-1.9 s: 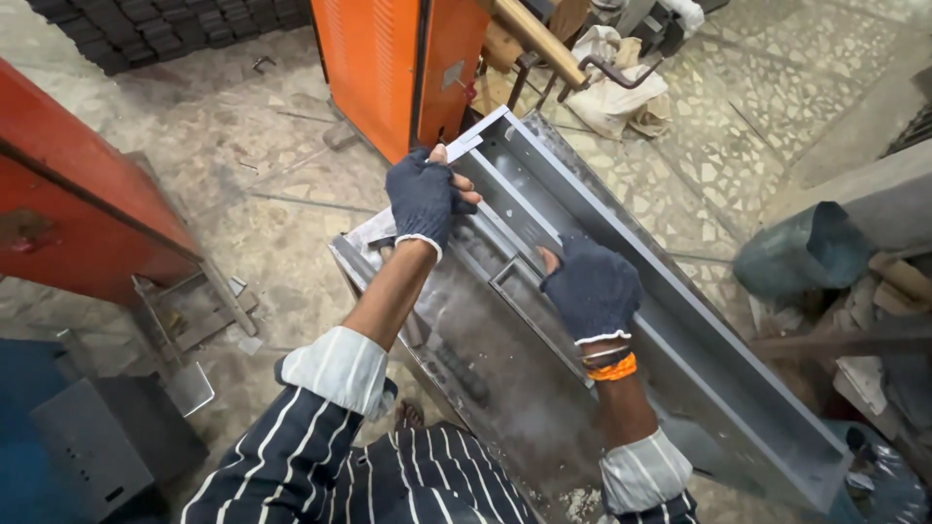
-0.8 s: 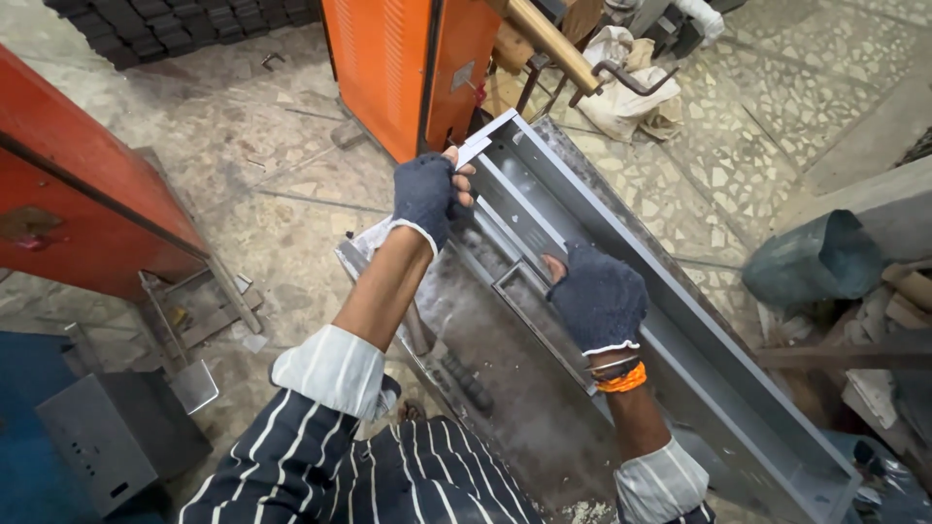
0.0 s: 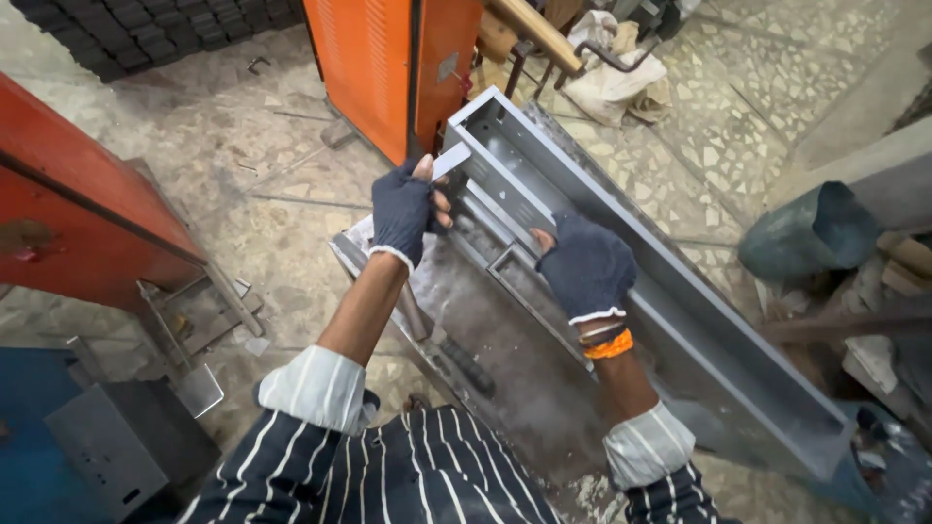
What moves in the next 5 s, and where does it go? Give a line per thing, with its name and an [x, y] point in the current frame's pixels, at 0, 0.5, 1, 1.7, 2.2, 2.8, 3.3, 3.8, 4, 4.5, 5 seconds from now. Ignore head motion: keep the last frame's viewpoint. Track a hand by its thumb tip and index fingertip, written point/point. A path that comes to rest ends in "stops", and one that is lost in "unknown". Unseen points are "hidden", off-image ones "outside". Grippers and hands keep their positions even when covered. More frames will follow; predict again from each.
gray vented sheet-metal frame: [638, 298] [614, 251] [659, 184] [690, 196] [672, 192] stops
small flat metal strip: [450, 160] [475, 243] [500, 263] [473, 269] [434, 291] [259, 413] hidden hidden hidden hidden hidden
long flat file with dark handle: [415, 332] [415, 332] [415, 332] [415, 332] [414, 297] [395, 334] outside outside outside outside outside
left hand: [426, 157]/[441, 180] [463, 252]/[471, 256] [487, 270]/[493, 277] [461, 277]/[470, 282] [416, 301]/[417, 307] [255, 397]/[258, 399] outside outside outside outside outside
right hand: [536, 232]/[557, 230] [582, 247]/[599, 225] [639, 164]/[661, 144] [617, 178]/[647, 147] [427, 290]/[442, 271] [461, 326]/[467, 304] [236, 485]/[195, 439] [123, 511]/[114, 478] outside outside outside

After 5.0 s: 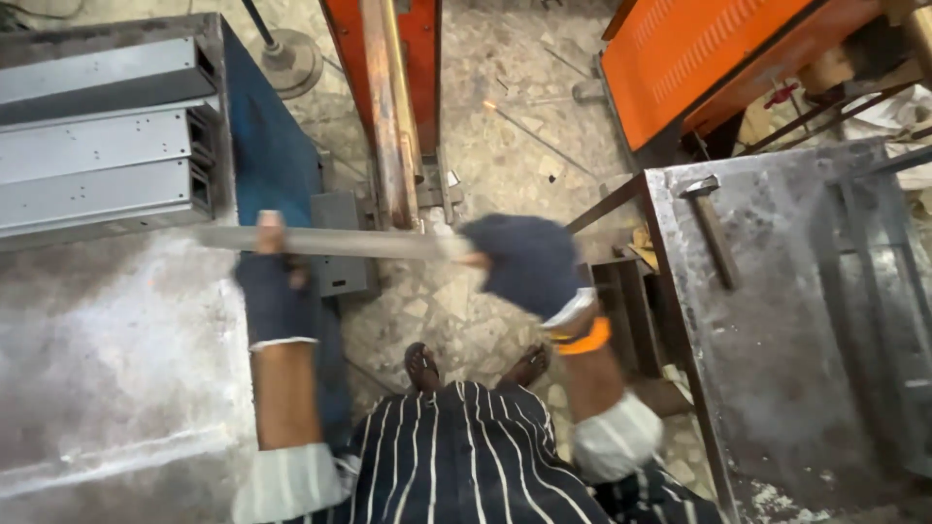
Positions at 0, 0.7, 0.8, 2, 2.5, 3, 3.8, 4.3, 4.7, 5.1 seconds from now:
long flat file with dark handle: [379, 245] [350, 252] [395, 246] [363, 207] [366, 216] [520, 297] [692, 233] [663, 229] [707, 237] [707, 237]
left hand: [270, 216]/[277, 246] [235, 230]/[244, 252] [286, 224]/[298, 252] [254, 183]/[268, 210] [231, 186]/[250, 213] [427, 259]/[426, 281] [619, 236]/[620, 243] [615, 224]/[619, 229] [559, 237]/[562, 241] [406, 264]/[408, 261]
right hand: [463, 254]/[459, 232] [433, 260]/[437, 240] [476, 254]/[474, 237] [468, 216]/[469, 183] [469, 228]/[472, 194] [549, 336]/[557, 299] [690, 269]/[693, 268] [659, 266]/[669, 262] [615, 246]/[630, 219] [481, 269]/[481, 247]

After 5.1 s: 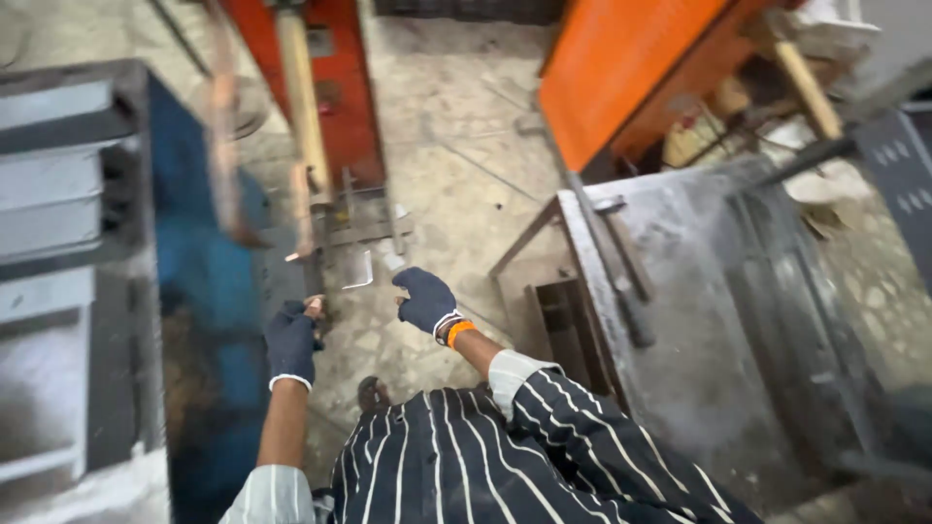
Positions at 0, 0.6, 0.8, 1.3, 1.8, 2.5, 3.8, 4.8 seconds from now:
gray sheet-metal frame with keyhole slot: hidden outside outside outside outside [37, 396] [506, 427] [349, 375]
left hand: [315, 303]/[319, 300] [117, 362]/[119, 352] [134, 342]/[133, 332] [184, 309]/[183, 311] [158, 356]/[126, 358] [265, 360]/[248, 360] [486, 382]/[483, 371] [434, 377]/[434, 362]
right hand: [397, 304]/[396, 282] [267, 350]/[268, 340] [282, 349]/[284, 338] [308, 326]/[307, 318] [314, 337]/[315, 332] [357, 357]/[351, 351] [484, 334]/[462, 324] [376, 332]/[390, 250]

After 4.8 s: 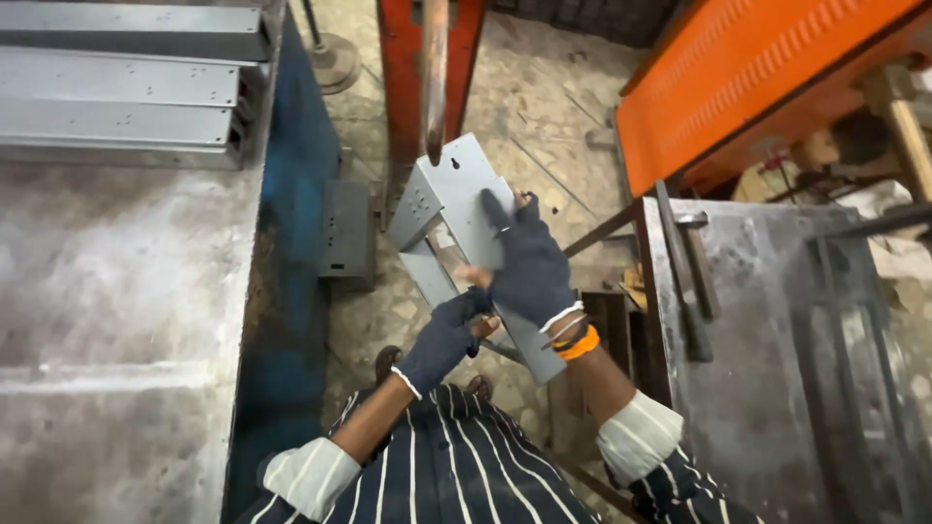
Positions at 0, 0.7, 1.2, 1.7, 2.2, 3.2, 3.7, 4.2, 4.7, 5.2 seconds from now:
small flat metal strip: hidden hidden hidden hidden hidden [430, 171] [431, 167] [422, 159] [416, 162] [410, 164]
gray sheet-metal frame with keyhole slot: [478, 255] [462, 245] [460, 230] [460, 228] [456, 239] [454, 243] [444, 238] [429, 230] [425, 220] [437, 229]
left hand: [496, 321]/[494, 311] [396, 190]/[378, 156] [410, 180]/[416, 161] [447, 189]/[437, 161] [452, 188]/[438, 163] [450, 184]/[424, 138] [449, 170]/[435, 134] [439, 156]/[424, 122] [408, 124]/[423, 106] [424, 166]/[442, 140]
right hand: [460, 261]/[496, 184] [466, 276]/[489, 191] [469, 280]/[485, 191] [460, 278]/[481, 197] [456, 282]/[487, 199] [466, 285]/[483, 198] [462, 279]/[484, 194] stops

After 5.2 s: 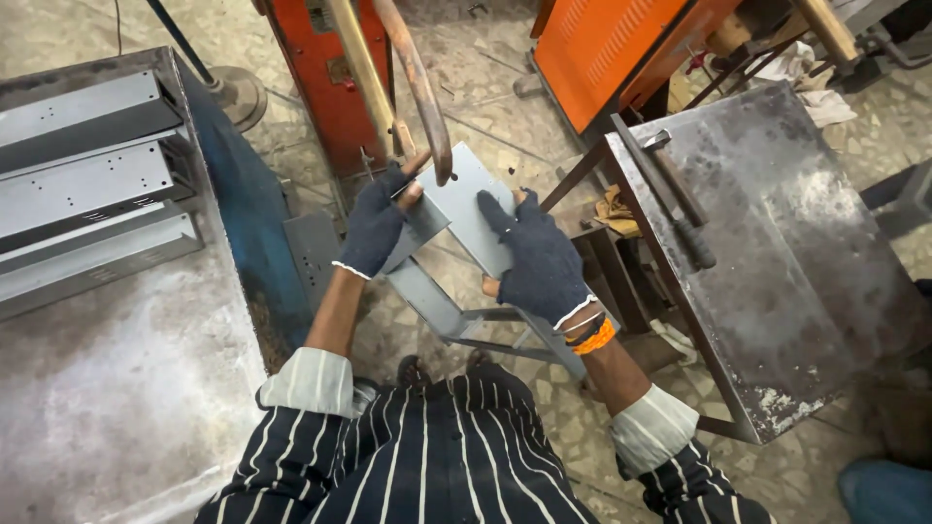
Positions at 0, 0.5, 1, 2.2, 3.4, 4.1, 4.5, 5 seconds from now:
small flat metal strip: [403, 189] [399, 195] [392, 193] [386, 204] [401, 210] hidden hidden hidden
gray sheet-metal frame with keyhole slot: [492, 258] [490, 255] [492, 258] [500, 257] [506, 257] stops
left hand: [420, 186]/[426, 153] [420, 187]/[425, 171] [413, 186]/[410, 165] [409, 190]/[409, 174] [424, 200]/[421, 177] [430, 221]/[421, 183] [456, 243]/[428, 212] [466, 241]/[438, 207]

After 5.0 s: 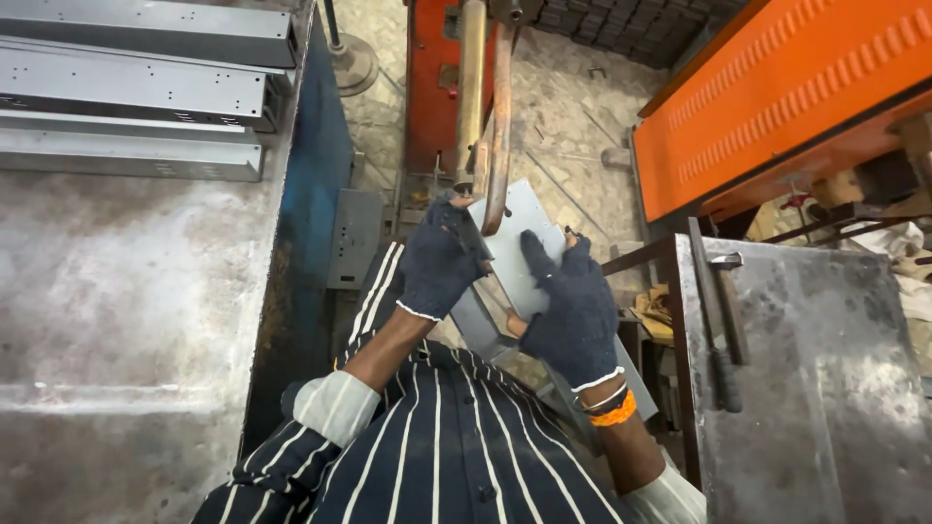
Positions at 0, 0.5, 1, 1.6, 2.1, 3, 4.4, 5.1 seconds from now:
gray sheet-metal frame with keyhole slot: [527, 295] [520, 291] [518, 287] [518, 288] [519, 287] [522, 294] [537, 271] [569, 254]
left hand: [490, 263]/[477, 220] [488, 263]/[474, 202] [489, 244]/[473, 203] [485, 248]/[470, 202] [486, 251]/[469, 206] [482, 256]/[467, 217] [492, 246]/[452, 164] [513, 252]/[464, 188]
right hand: [508, 318]/[525, 232] [498, 302]/[532, 214] [497, 287]/[531, 213] [499, 294]/[533, 212] [497, 291]/[531, 214] [496, 298]/[530, 218] [509, 275]/[527, 190] [530, 274]/[529, 196]

